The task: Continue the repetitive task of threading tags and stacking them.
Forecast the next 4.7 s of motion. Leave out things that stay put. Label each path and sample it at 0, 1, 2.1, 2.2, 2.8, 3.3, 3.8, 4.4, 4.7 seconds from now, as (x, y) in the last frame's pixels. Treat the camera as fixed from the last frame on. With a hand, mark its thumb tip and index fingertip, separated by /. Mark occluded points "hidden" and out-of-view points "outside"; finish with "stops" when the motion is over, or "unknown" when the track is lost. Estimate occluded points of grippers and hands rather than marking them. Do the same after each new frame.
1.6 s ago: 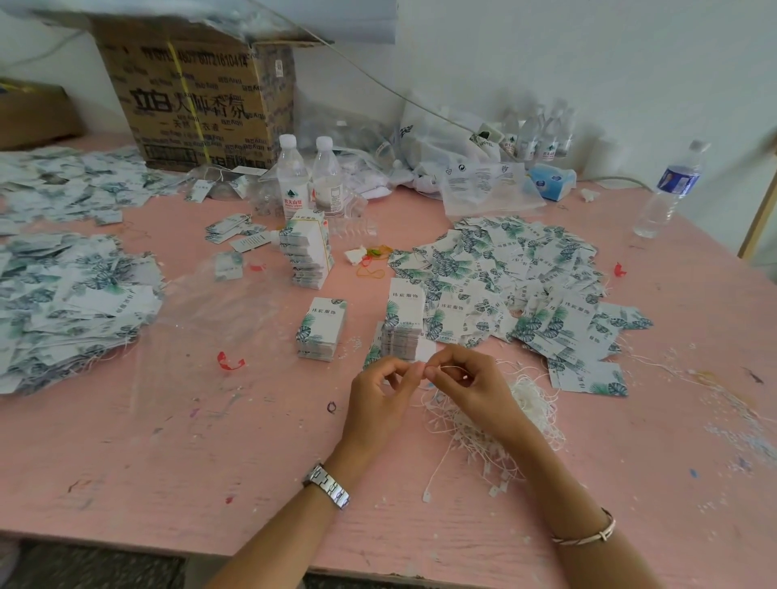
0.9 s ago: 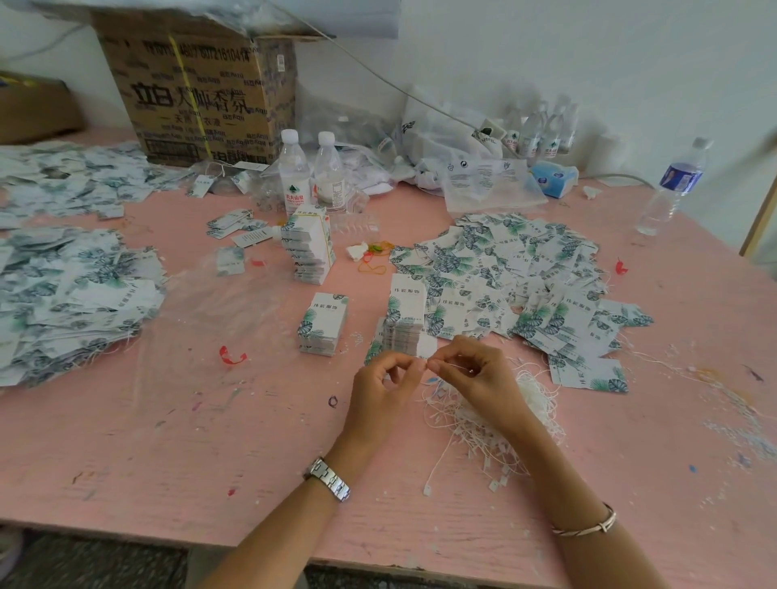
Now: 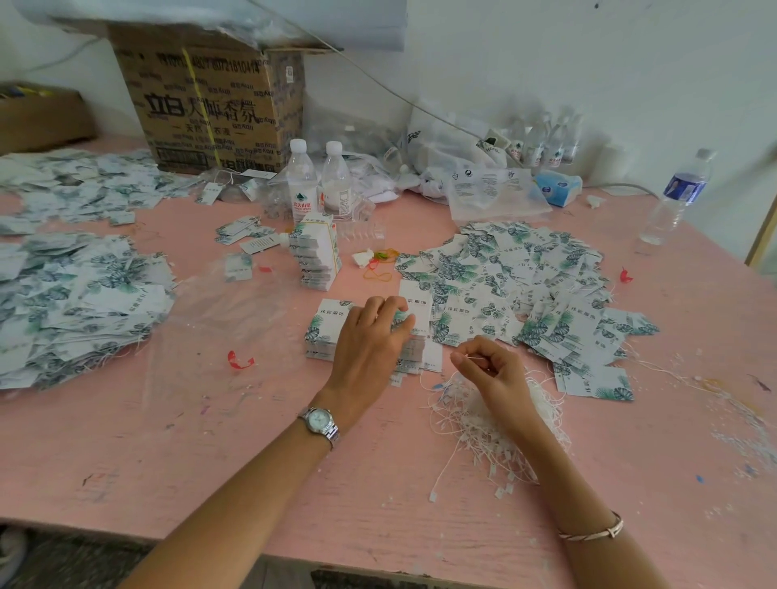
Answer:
white leaf-print paper tag: (415, 305) (445, 355) (445, 362) (446, 362) (444, 377) (439, 383) hidden hidden hidden
white leaf-print paper tag: (329, 319) (329, 319) (326, 316) (317, 306) (417, 352) (430, 369) (425, 375) stops
white tag string: (463, 356) (477, 348) (479, 353) (479, 353) (474, 354) (465, 363) (460, 366) stops
left hand: (384, 338)/(404, 317) (439, 370)/(442, 369) (315, 311)/(300, 317) (311, 302)/(303, 315) (412, 349)/(410, 364) (421, 366)/(414, 382) (414, 356)/(426, 363) (413, 359)/(428, 359) (409, 358)/(426, 356)
right hand: (453, 352)/(456, 361) (467, 341)/(467, 347) (462, 346)/(464, 354) (462, 346)/(464, 353) (461, 348)/(462, 353) (448, 354)/(450, 358) (443, 358)/(447, 363) stops

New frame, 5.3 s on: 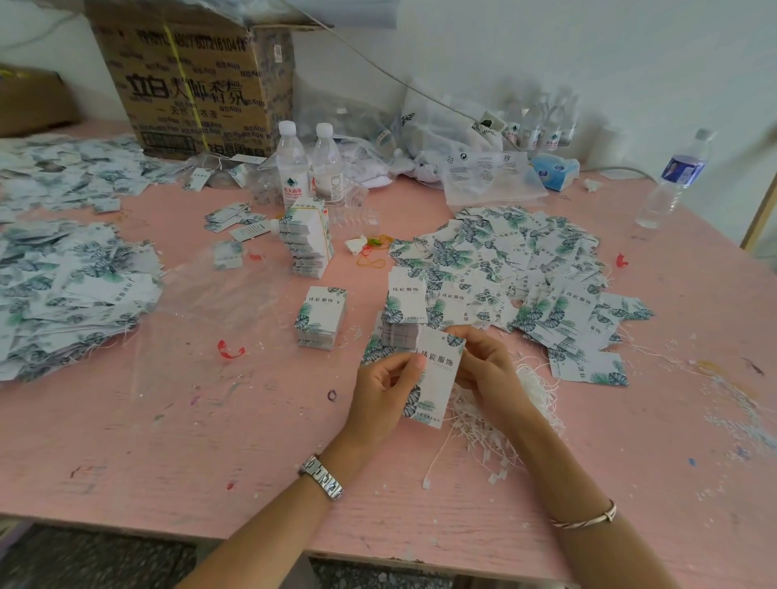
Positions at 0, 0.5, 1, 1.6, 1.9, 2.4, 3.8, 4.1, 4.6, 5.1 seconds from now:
white leaf-print paper tag: (433, 376) (437, 379) (437, 383) (431, 381) (432, 394) (421, 394) (422, 396) (419, 396) (414, 395) (413, 412)
white tag string: hidden hidden hidden (443, 346) (434, 349) (425, 352) (448, 345) (447, 345) (435, 348) (426, 354)
left hand: (420, 357)/(435, 353) (422, 361)/(436, 356) (424, 364)/(437, 358) (419, 363)/(426, 355) (423, 354)/(422, 340) (414, 349)/(411, 344) (411, 357)/(404, 362) (401, 350)/(401, 350) (404, 348)/(409, 337) (413, 352)/(414, 347)
right hand: (444, 344)/(439, 337) (448, 355)/(445, 344) (449, 357)/(443, 347) (443, 344)/(440, 352) (434, 349)/(430, 357) (430, 349)/(422, 356) (475, 338)/(475, 332) (474, 335)/(472, 331) (461, 335)/(446, 319) (436, 349)/(430, 351)

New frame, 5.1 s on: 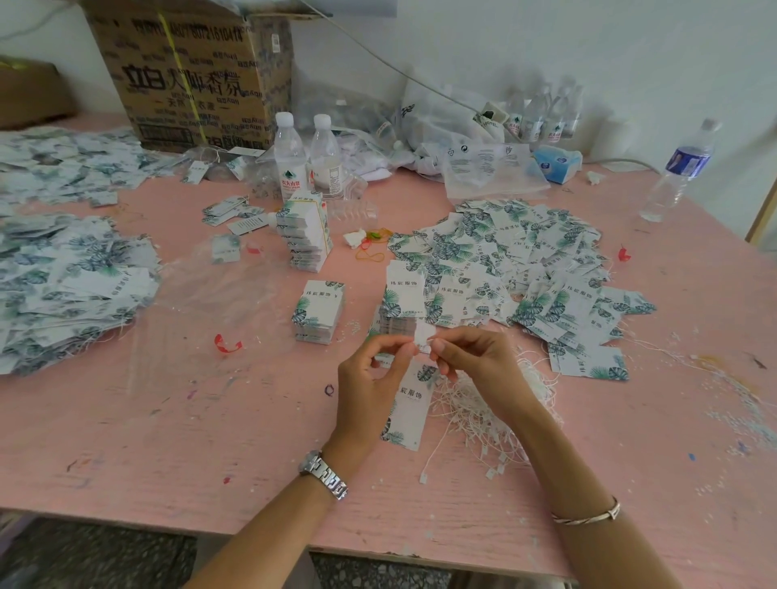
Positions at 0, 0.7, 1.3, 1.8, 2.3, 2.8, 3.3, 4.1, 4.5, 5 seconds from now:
white leaf-print paper tag: (410, 407) (407, 416) (409, 415) (409, 419) (411, 421) (409, 421) (409, 422) (413, 419) (426, 415) (420, 385)
white tag string: (424, 349) (421, 350) (423, 351) (422, 352) (427, 362) (425, 366) (426, 368) (437, 358) (453, 344) (448, 334)
left hand: (410, 346)/(412, 342) (415, 358)/(415, 353) (415, 353)/(417, 350) (420, 358)/(419, 355) (427, 362)/(423, 365) (428, 365)/(422, 369) (429, 362)/(421, 369) (421, 354)/(421, 340) (425, 364)/(438, 355) (409, 349)/(411, 335)
right hand: (434, 343)/(427, 346) (430, 345)/(425, 349) (431, 344)/(424, 349) (426, 348)/(425, 352) (426, 358)/(432, 365) (426, 363)/(430, 369) (426, 366)/(431, 373) (444, 343)/(444, 354) (471, 317)/(471, 327) (460, 327)/(458, 329)

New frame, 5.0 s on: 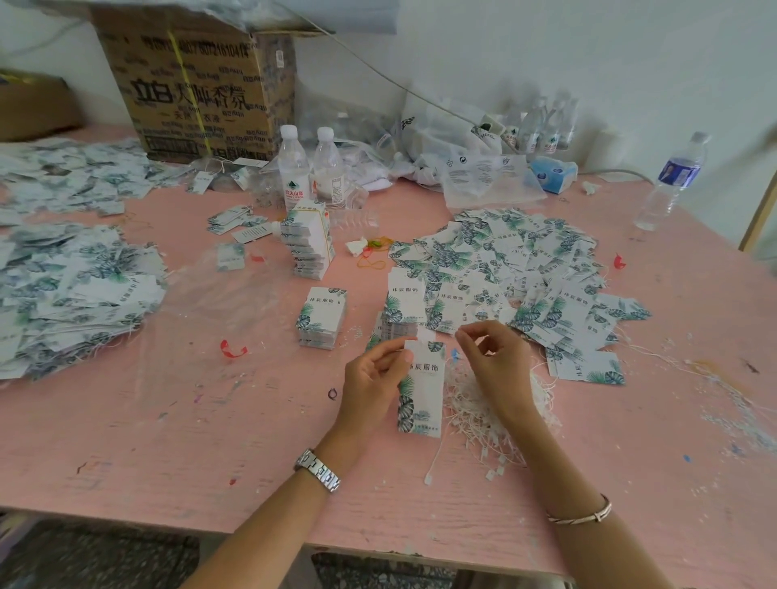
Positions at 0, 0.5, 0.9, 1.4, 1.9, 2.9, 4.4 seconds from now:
white leaf-print paper tag: (421, 387) (421, 371) (535, 285) (531, 314) stops
white tag string: hidden hidden hidden hidden (419, 371) (418, 357) (441, 358)
left hand: (410, 353)/(412, 340) (398, 347)/(394, 334) (408, 351)/(405, 344) (414, 351)/(411, 349) (404, 350)/(407, 347) (409, 356)/(414, 352) (430, 365)/(434, 345)
right hand: (460, 331)/(458, 334) (440, 376)/(448, 368) (549, 297)/(546, 290) (555, 312)/(551, 316) (412, 367)/(418, 364) (420, 358)/(422, 361) (441, 349)/(450, 369)

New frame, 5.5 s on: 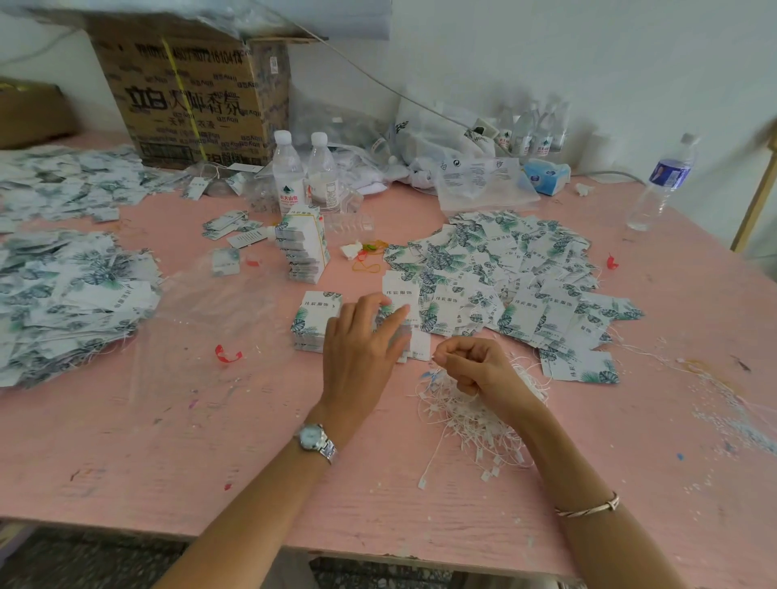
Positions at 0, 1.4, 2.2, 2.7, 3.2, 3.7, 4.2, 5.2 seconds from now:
white leaf-print paper tag: (401, 298) (400, 297) (433, 340) (432, 349) (437, 345) (433, 348) (417, 356) hidden
white leaf-print paper tag: (317, 312) (317, 312) (317, 312) (317, 312) (320, 311) (310, 305) (384, 341) (412, 368)
white tag string: (435, 359) (446, 344) (457, 332) (449, 342) (454, 337) (449, 338) (448, 349) (439, 360)
left hand: (404, 330)/(400, 305) (391, 316)/(399, 305) (434, 364)/(435, 363) (437, 383)/(437, 379) (315, 308)/(283, 301) (297, 299)/(292, 308) (372, 343)/(375, 345) (402, 358)/(405, 359)
right hand: (434, 356)/(435, 361) (444, 341)/(447, 348) (461, 327)/(460, 334) (449, 339)/(448, 343) (453, 338)/(451, 341) (448, 340)/(448, 344) (436, 344)/(436, 348) (423, 356)/(426, 361)

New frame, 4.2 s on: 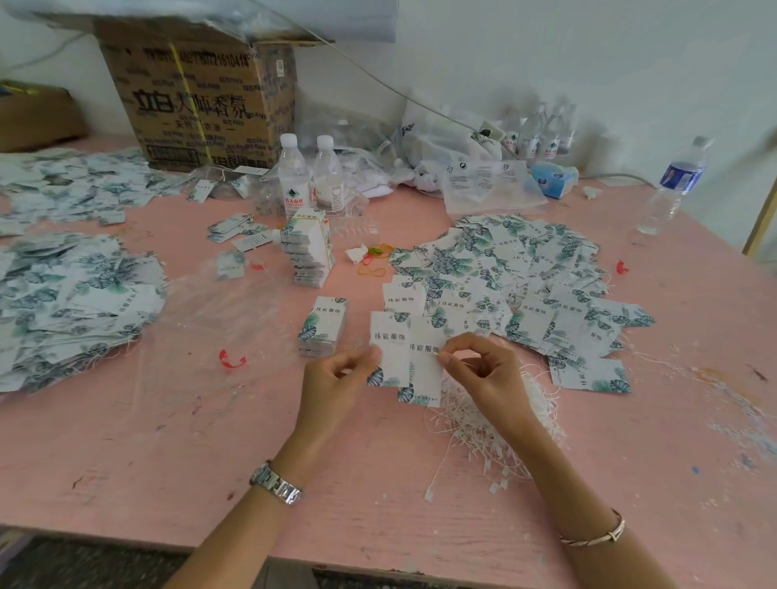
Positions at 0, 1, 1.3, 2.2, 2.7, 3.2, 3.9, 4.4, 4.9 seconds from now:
white leaf-print paper tag: (390, 349) (418, 377) (416, 381) (425, 397) (428, 401) (428, 405) (425, 413) (420, 410) (413, 405)
white tag string: (455, 357) (446, 368) (440, 372) hidden hidden (437, 365) (439, 367) (447, 358) (439, 362)
left hand: (378, 350)/(380, 352) (408, 366)/(411, 367) (406, 356)/(414, 359) (415, 366)/(428, 363) (418, 369)/(430, 362) (424, 375)/(414, 354) (412, 380)/(403, 384) (402, 368)/(401, 369) (393, 360)/(397, 353)
right hand: (444, 352)/(443, 356) (430, 364)/(433, 370) (429, 367)/(433, 372) (438, 353)/(431, 357) (438, 362)/(433, 356) (436, 373)/(430, 368) (453, 352)/(448, 347) (477, 334)/(474, 328) (467, 340)/(457, 334)

